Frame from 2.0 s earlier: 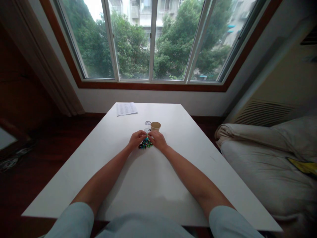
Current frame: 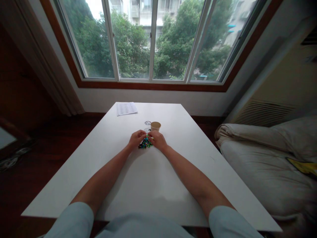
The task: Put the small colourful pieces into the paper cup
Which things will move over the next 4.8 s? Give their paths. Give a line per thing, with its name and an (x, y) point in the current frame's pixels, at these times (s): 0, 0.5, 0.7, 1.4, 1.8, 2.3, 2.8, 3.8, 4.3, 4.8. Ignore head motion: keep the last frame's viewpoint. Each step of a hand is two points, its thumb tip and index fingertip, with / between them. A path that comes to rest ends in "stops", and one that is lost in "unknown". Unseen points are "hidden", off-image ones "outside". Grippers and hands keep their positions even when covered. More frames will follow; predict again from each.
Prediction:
small green piece: (148, 135) (148, 135) (149, 135) (157, 126) hidden hidden hidden hidden hidden hidden
left hand: (146, 136)/(146, 135) (146, 136)/(146, 135) (146, 136)/(146, 135) (139, 138)/(141, 137) (140, 139)/(142, 138) (140, 139)/(142, 139) (144, 135)/(144, 135) (146, 134)/(147, 135) (147, 140)/(150, 139) (149, 144)/(152, 140)
right hand: (148, 137)/(148, 136) (149, 136)/(148, 135) (149, 136)/(148, 135) (160, 128)/(159, 128) (160, 128)/(160, 127) (156, 130)/(155, 130) (150, 135)/(149, 134) (150, 135)/(150, 135) (159, 129)/(159, 128) (159, 128)/(159, 128)

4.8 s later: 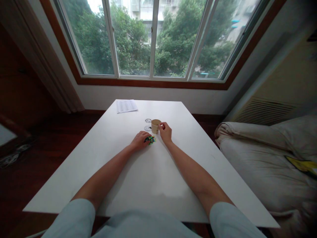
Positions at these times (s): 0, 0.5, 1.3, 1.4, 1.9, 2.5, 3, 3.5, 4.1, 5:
left hand: (149, 142)/(152, 137) (149, 142)/(153, 141) (146, 138)/(148, 138) (146, 137)/(147, 138) (144, 136)/(146, 135) (142, 136)/(147, 135) (141, 135)/(143, 136) (142, 136)/(144, 136) (140, 137)/(143, 137) (142, 135)/(143, 135)
right hand: (160, 125)/(159, 126) (155, 129)/(154, 130) (151, 136)/(149, 134) (151, 136)/(149, 134) (150, 137)/(148, 134) (151, 136)/(149, 136) (150, 137)/(148, 137) (150, 139)/(149, 138) (152, 138)/(150, 137) (149, 140)/(148, 139)

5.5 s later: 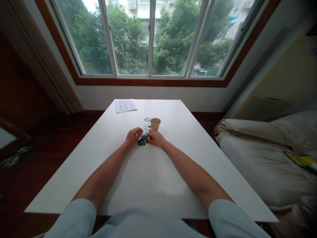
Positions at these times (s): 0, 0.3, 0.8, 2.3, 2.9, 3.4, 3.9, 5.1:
right hand: (148, 140)/(147, 138) (149, 136)/(148, 136) (150, 133)/(148, 134) (148, 133)/(147, 132) (149, 132)/(148, 131) (158, 124)/(159, 124) (156, 126)/(156, 125) (147, 137)/(143, 134)

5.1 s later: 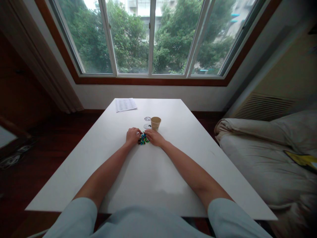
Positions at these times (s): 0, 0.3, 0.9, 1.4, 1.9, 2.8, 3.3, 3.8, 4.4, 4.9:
left hand: (139, 133)/(141, 133) (139, 133)/(141, 129) (144, 134)/(145, 130) (150, 143)/(152, 135) (149, 141)/(151, 134) (146, 136)/(146, 129) (148, 137)/(148, 131) (147, 139)/(150, 134) (143, 134)/(146, 131) (138, 132)/(141, 130)
right hand: (147, 136)/(143, 134) (148, 135)/(144, 133) (152, 132)/(149, 129) (155, 132)/(155, 133) (157, 134)/(155, 135) (152, 134)/(151, 134) (153, 134)/(151, 132) (156, 133)/(155, 134) (154, 133)/(153, 133) (153, 134)/(150, 135)

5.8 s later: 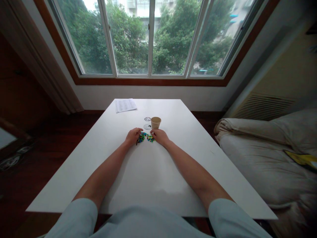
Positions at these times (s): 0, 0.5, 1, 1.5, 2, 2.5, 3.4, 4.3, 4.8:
left hand: (140, 132)/(143, 131) (138, 133)/(141, 132) (138, 133)/(141, 132) (139, 134)/(142, 132) (140, 133)/(142, 132) (140, 134)/(142, 132) (135, 133)/(137, 133) (138, 134)/(139, 132) (140, 135)/(141, 134)
right hand: (153, 134)/(151, 134) (152, 134)/(152, 135) (154, 127)/(153, 127) (160, 121)/(159, 120) (155, 126)/(161, 116) (153, 130)/(157, 119) (157, 138)/(156, 138) (153, 139)/(152, 138) (153, 136)/(152, 136)

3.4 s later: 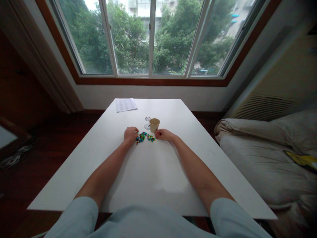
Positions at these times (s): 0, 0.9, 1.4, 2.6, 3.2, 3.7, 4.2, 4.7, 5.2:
left hand: (136, 133)/(138, 132) (138, 133)/(140, 132) (140, 135)/(142, 134) (141, 135)/(142, 134) (141, 135)/(142, 134) (141, 135)/(142, 134) (141, 134)/(142, 134) (142, 131)/(143, 130) (146, 130)/(145, 129)
right hand: (158, 138)/(157, 138) (154, 138)/(153, 137) (153, 136)/(153, 136) (155, 137)/(154, 137) (155, 137)/(154, 137) (154, 137)/(154, 137) (152, 130)/(153, 130) (157, 120)/(157, 121) (155, 123)/(154, 123)

